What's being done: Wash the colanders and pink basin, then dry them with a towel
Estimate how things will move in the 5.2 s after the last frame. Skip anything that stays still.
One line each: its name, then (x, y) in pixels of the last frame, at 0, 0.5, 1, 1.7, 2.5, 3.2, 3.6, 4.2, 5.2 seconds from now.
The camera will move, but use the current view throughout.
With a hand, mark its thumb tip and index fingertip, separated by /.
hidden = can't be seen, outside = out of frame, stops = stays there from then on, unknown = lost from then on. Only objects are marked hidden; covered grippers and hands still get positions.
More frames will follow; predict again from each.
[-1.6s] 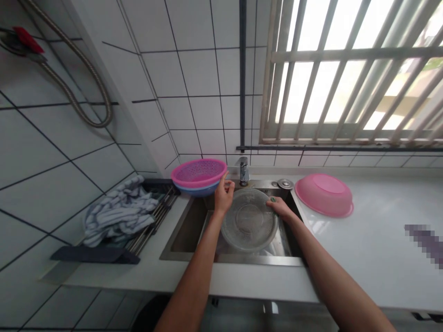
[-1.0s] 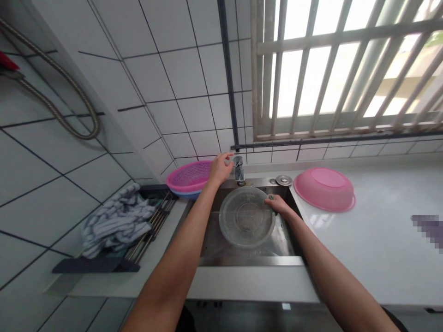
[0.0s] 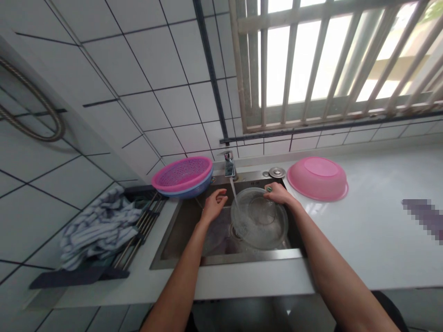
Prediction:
clear plastic colander: (259, 219) (243, 214) (246, 220) (245, 219) (248, 215) (249, 216) (243, 224) (251, 213) (250, 213)
green scrubbing cloth: (269, 190) (269, 196) (264, 193) (261, 193) (258, 194) (262, 191) (251, 192) (250, 208) (255, 198)
left hand: (227, 198)/(227, 192) (223, 209)/(226, 200) (224, 213)/(230, 202) (225, 214)/(230, 199) (213, 168)/(214, 151) (231, 205)/(228, 191) (229, 212)/(231, 198) (233, 203)/(236, 204) (228, 195)/(231, 192)
right hand: (267, 196)/(270, 196) (264, 204)/(259, 196) (257, 200)/(256, 193) (261, 207)/(255, 199) (256, 198)/(248, 193) (258, 196)/(252, 192) (250, 199)/(246, 188) (245, 197)/(252, 199) (251, 196)/(253, 200)

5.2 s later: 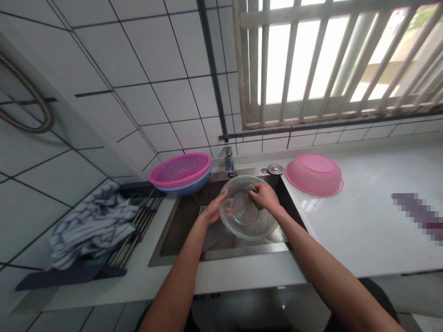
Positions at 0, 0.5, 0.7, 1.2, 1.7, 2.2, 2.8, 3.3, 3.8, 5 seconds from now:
green scrubbing cloth: (254, 194) (251, 197) (245, 198) (231, 210) (229, 210) (236, 199) (229, 215) (233, 205) (232, 208) (230, 211)
right hand: (250, 191)/(252, 196) (250, 182)/(249, 188) (245, 183)/(242, 191) (231, 199)/(231, 200) (227, 206)/(231, 211) (241, 190)/(240, 188) (231, 218)/(232, 219) (233, 203)/(233, 204) (227, 203)/(232, 208) (227, 208)/(224, 206)

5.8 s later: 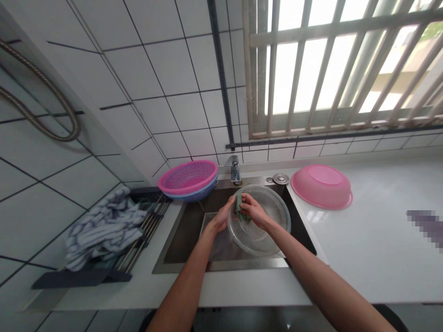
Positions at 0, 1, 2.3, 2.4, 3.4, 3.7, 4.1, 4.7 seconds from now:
clear plastic colander: (259, 219) (262, 217) (264, 217) (264, 217) (263, 218) (265, 210) (261, 218) (259, 218)
green scrubbing cloth: (240, 207) (236, 214) (245, 201) (240, 207) (249, 200) (243, 199) (242, 203) (236, 220)
left hand: (235, 198)/(242, 199) (235, 199)/(244, 200) (237, 200)/(244, 198) (237, 200)/(246, 201) (237, 199)/(243, 198) (242, 206)/(241, 195) (238, 201)/(246, 202) (236, 201)/(242, 203)
right hand: (240, 206)/(238, 199) (236, 215)/(236, 215) (249, 200)/(245, 194) (243, 208)/(240, 205) (251, 199)/(251, 191) (245, 203)/(242, 196) (245, 205)/(243, 197) (240, 225)/(237, 225)

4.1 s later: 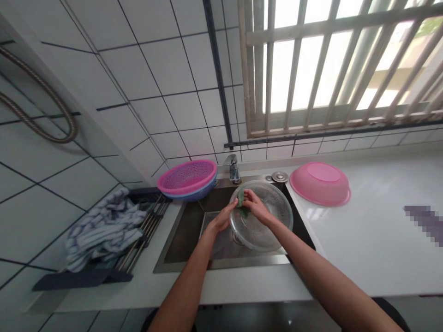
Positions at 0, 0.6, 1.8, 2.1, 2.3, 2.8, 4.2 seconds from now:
green scrubbing cloth: (242, 202) (236, 219) (235, 220) (249, 197) (241, 202) (240, 232) (236, 213)
right hand: (244, 204)/(242, 195) (240, 224)/(237, 224) (239, 223)/(235, 219) (252, 196)/(251, 185) (244, 206)/(238, 200) (240, 230)/(237, 231) (237, 216)/(232, 208)

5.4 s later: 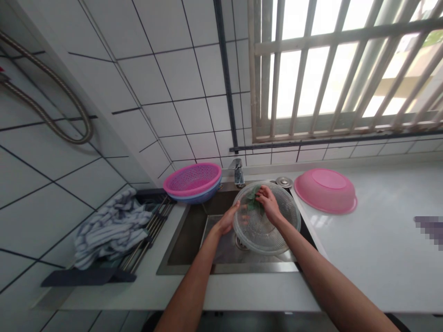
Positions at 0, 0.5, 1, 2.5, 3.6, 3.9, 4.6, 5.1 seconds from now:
green scrubbing cloth: (253, 198) (246, 238) (239, 218) (241, 214) (251, 201) (236, 218) (240, 235) (253, 199)
left hand: (239, 202)/(245, 201) (235, 200)/(240, 200) (238, 200)/(245, 200) (242, 205)/(243, 197) (248, 211)/(247, 196) (237, 200)/(237, 192) (239, 203)/(242, 197) (241, 203)/(243, 196)
right hand: (258, 199)/(258, 188) (249, 238)/(245, 243) (244, 222)/(240, 222) (244, 219)/(238, 213) (255, 202)/(254, 194) (239, 224)/(235, 220) (244, 239)/(242, 242) (259, 198)/(257, 189)

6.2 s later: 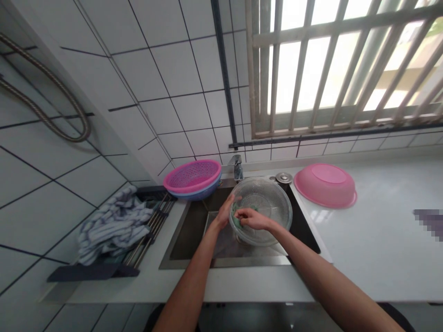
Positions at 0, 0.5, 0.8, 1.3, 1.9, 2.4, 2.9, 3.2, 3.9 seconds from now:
clear plastic colander: (261, 212) (267, 217) (264, 214) (262, 208) (269, 216) (266, 217) stops
green scrubbing cloth: (237, 219) (245, 199) (241, 205) (240, 209) (251, 196) (249, 197) (241, 208) (250, 196) (238, 213)
left hand: (235, 195)/(240, 192) (240, 198)/(245, 194) (238, 197)/(244, 197) (241, 199)/(239, 190) (245, 212)/(245, 192) (241, 199)/(246, 194) stops
right hand: (242, 224)/(238, 223) (251, 203)/(247, 197) (245, 210)/(240, 200) (243, 214)/(238, 207) (256, 197)/(252, 191) (254, 198)/(251, 191) (245, 210)/(242, 203) (254, 198)/(253, 190) (241, 218)/(238, 214)

